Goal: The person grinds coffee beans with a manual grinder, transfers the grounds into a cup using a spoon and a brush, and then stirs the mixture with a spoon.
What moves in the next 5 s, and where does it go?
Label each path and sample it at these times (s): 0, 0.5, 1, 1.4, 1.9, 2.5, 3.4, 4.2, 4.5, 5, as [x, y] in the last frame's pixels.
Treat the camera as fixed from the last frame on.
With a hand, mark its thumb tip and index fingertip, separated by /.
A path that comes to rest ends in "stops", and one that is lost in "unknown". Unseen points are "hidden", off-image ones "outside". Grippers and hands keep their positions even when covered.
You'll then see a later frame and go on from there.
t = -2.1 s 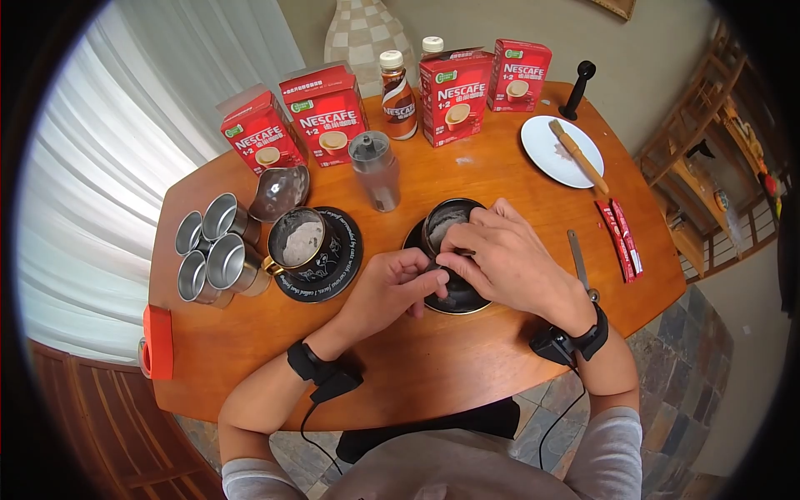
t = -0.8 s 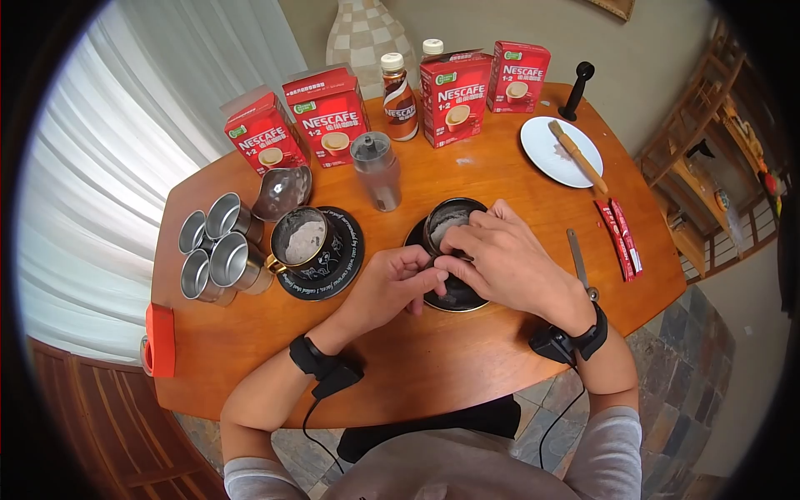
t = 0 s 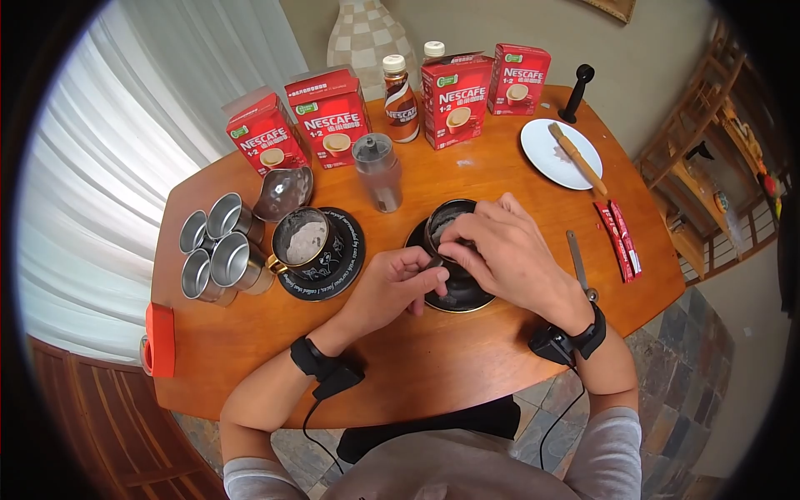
small metal stirring spoon: [464, 242] [471, 225] [472, 226] [476, 225] [479, 222] [479, 230] [473, 231] [471, 236] stops
right hand: [448, 250]/[457, 245] [462, 229]/[469, 230] [462, 234]/[468, 232] [470, 225]/[476, 222] [473, 220]/[479, 221] [468, 233]/[478, 234] [456, 239]/[465, 238] [454, 242]/[463, 240] stops

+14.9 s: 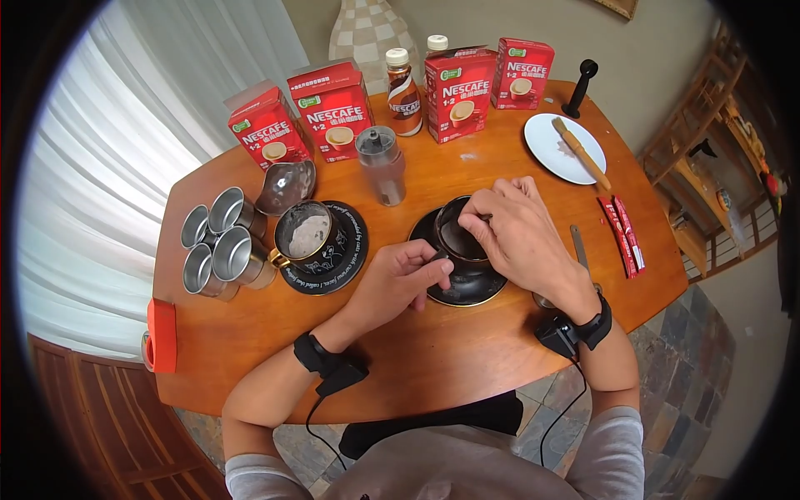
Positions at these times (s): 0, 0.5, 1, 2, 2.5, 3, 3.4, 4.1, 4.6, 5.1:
small metal stirring spoon: [479, 220] [479, 223] [477, 225] [481, 223] [475, 231] stops
right hand: [466, 223]/[473, 221] [465, 225]/[472, 225] [462, 231]/[472, 234] [468, 225]/[473, 226] [459, 238]/[464, 235] stops

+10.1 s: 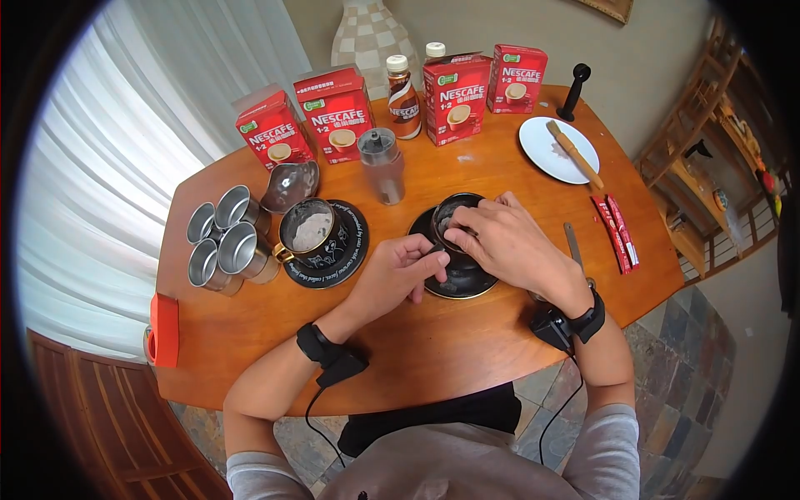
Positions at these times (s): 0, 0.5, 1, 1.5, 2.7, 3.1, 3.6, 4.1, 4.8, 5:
small metal stirring spoon: [465, 229] [466, 230] [465, 229] [466, 229] hidden [461, 230] [464, 226] [473, 208] [479, 218] [484, 202]

